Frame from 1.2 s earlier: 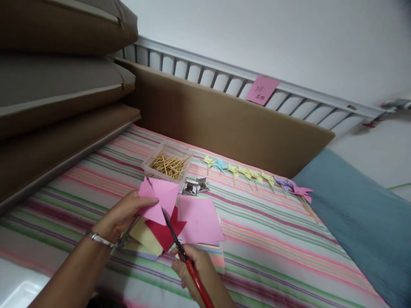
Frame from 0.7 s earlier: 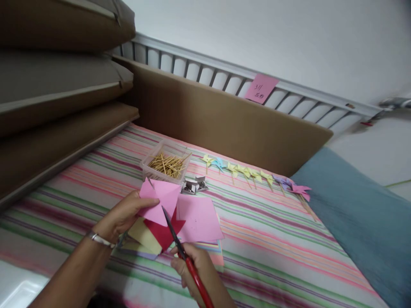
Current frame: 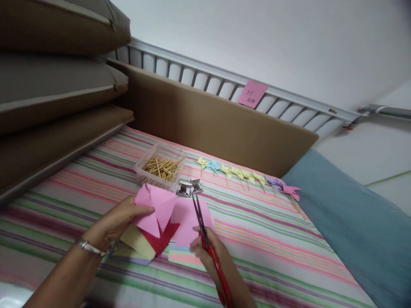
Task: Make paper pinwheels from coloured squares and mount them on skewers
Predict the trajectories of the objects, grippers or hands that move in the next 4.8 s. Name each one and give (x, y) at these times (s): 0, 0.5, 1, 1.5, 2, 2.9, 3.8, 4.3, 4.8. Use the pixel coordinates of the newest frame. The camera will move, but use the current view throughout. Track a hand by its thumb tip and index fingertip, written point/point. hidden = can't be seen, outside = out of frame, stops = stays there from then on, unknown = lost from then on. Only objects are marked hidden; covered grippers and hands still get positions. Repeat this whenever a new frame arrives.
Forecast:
pink paper square with diagonal cuts: (156, 210) (192, 239) (178, 211) (150, 202) (151, 203) (152, 206) (159, 214) (193, 231) (177, 207)
red-handled scissors: (205, 239) (219, 239) (215, 238) (183, 255) (179, 259) (179, 258) (216, 238) (225, 236) (212, 238)
left hand: (157, 210)/(162, 204) (190, 233)/(193, 233) (184, 209)/(184, 206) (154, 202)/(157, 196) (155, 204)/(159, 198) (155, 206)/(160, 200) (163, 213)/(169, 205) (194, 230)/(197, 228) (182, 208)/(181, 201)
right hand: (194, 245)/(192, 231) (202, 239)/(204, 222) (200, 231)/(200, 220) (168, 263)/(166, 251) (163, 266)/(163, 255) (164, 268)/(163, 258) (202, 246)/(202, 225) (207, 235)/(209, 221) (194, 235)/(197, 223)

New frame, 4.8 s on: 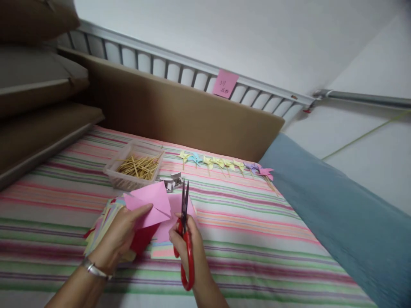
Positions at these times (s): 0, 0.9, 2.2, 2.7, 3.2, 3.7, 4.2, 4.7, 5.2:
pink paper square with diagonal cuts: (152, 204) (118, 208) (115, 202) (110, 204) (146, 201) (169, 191) (149, 203) (153, 203) (161, 205)
red-handled scissors: (184, 228) (156, 257) (172, 259) (241, 235) stops
left hand: (155, 204)/(157, 198) (121, 209)/(130, 197) (117, 203)/(124, 197) (109, 206)/(118, 198) (148, 203)/(151, 194) (149, 194)/(161, 196) (147, 203)/(148, 198) (152, 204)/(155, 202) (162, 208)/(162, 209)
right hand: (170, 229)/(174, 217) (140, 268)/(141, 261) (175, 270)/(166, 269) (241, 240)/(242, 230) (161, 204)/(161, 205) (177, 207)/(171, 206) (158, 219)/(148, 216) (157, 219)/(152, 222) (167, 211)/(166, 215)

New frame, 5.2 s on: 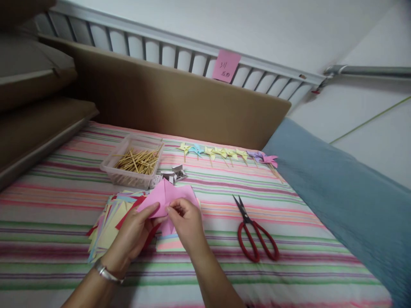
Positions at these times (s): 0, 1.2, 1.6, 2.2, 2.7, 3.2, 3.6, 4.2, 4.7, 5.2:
pink paper square with diagonal cuts: (162, 200) (168, 215) (169, 215) (166, 209) (143, 202) (158, 206) (159, 207) (163, 217) (169, 226) (169, 210)
left hand: (164, 203)/(163, 204) (169, 218)/(167, 216) (171, 215)/(172, 207) (165, 209)/(167, 207) (144, 200)/(143, 199) (159, 210)/(156, 211) (161, 212)/(158, 212) (164, 220)/(162, 221) (167, 227)/(165, 227) (170, 211)/(170, 210)
right hand: (169, 206)/(168, 210) (172, 214)/(174, 191) (172, 217)/(171, 195) (168, 209)/(173, 191) (162, 217)/(149, 216) (161, 215)/(160, 215) (163, 213)/(163, 215) (168, 217)/(174, 189) (168, 229)/(166, 198) (172, 208)/(179, 188)

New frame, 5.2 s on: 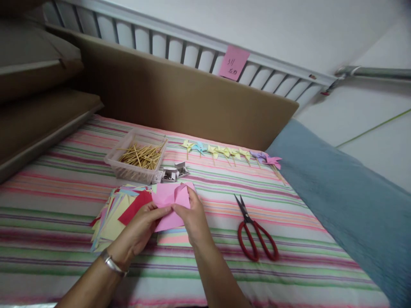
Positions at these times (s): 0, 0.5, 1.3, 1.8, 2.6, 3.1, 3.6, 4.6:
pink paper square with diagonal cuts: (171, 205) (165, 204) (156, 203) (160, 206) (169, 216) (173, 215) (170, 204) (145, 198)
left hand: (172, 206)/(173, 205) (165, 202)/(163, 203) (158, 204)/(157, 202) (165, 207)/(164, 202) (170, 221)/(168, 219) (174, 219)/(171, 213) (174, 206)/(174, 204) (147, 196)/(146, 195)
right hand: (174, 203)/(181, 184) (174, 199)/(180, 184) (162, 209)/(160, 210) (165, 208)/(164, 210) (174, 216)/(171, 194) (177, 219)/(171, 196) (175, 204)/(180, 186) (166, 215)/(154, 206)

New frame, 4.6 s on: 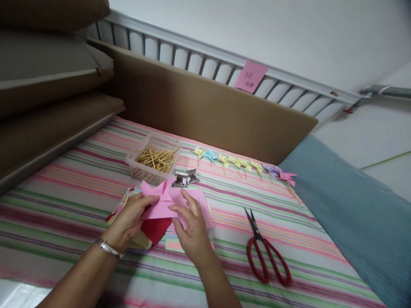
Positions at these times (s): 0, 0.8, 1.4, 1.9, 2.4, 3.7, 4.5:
pink paper square with diagonal cuts: (161, 199) (162, 200) (166, 204) (175, 208) (175, 208) (138, 182) (94, 174)
left hand: (163, 198)/(162, 197) (164, 199)/(162, 197) (169, 204)/(168, 202) (179, 211)/(179, 204) (180, 213)/(180, 207) (141, 188)/(135, 188) (92, 176)/(88, 178)
right hand: (179, 219)/(169, 208) (180, 216)/(174, 211) (177, 214)/(175, 215) (179, 212)/(178, 214) (181, 212)/(179, 214) (188, 200)/(184, 199) (176, 179)/(180, 178)

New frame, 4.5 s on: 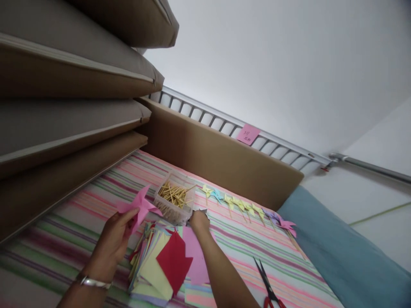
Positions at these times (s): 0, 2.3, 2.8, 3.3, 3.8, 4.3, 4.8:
pink paper square with diagonal cuts: (140, 208) (176, 225) (179, 229) (182, 233) (205, 246) (203, 249) (203, 249)
left hand: (140, 210)/(135, 211) (176, 229)/(173, 229) unknown
right hand: (190, 217)/(193, 216) (210, 260)/(208, 264) (209, 267)/(204, 261) (215, 253)/(211, 251) (211, 257)/(210, 257) (209, 256)/(206, 257) (209, 257)/(207, 260)

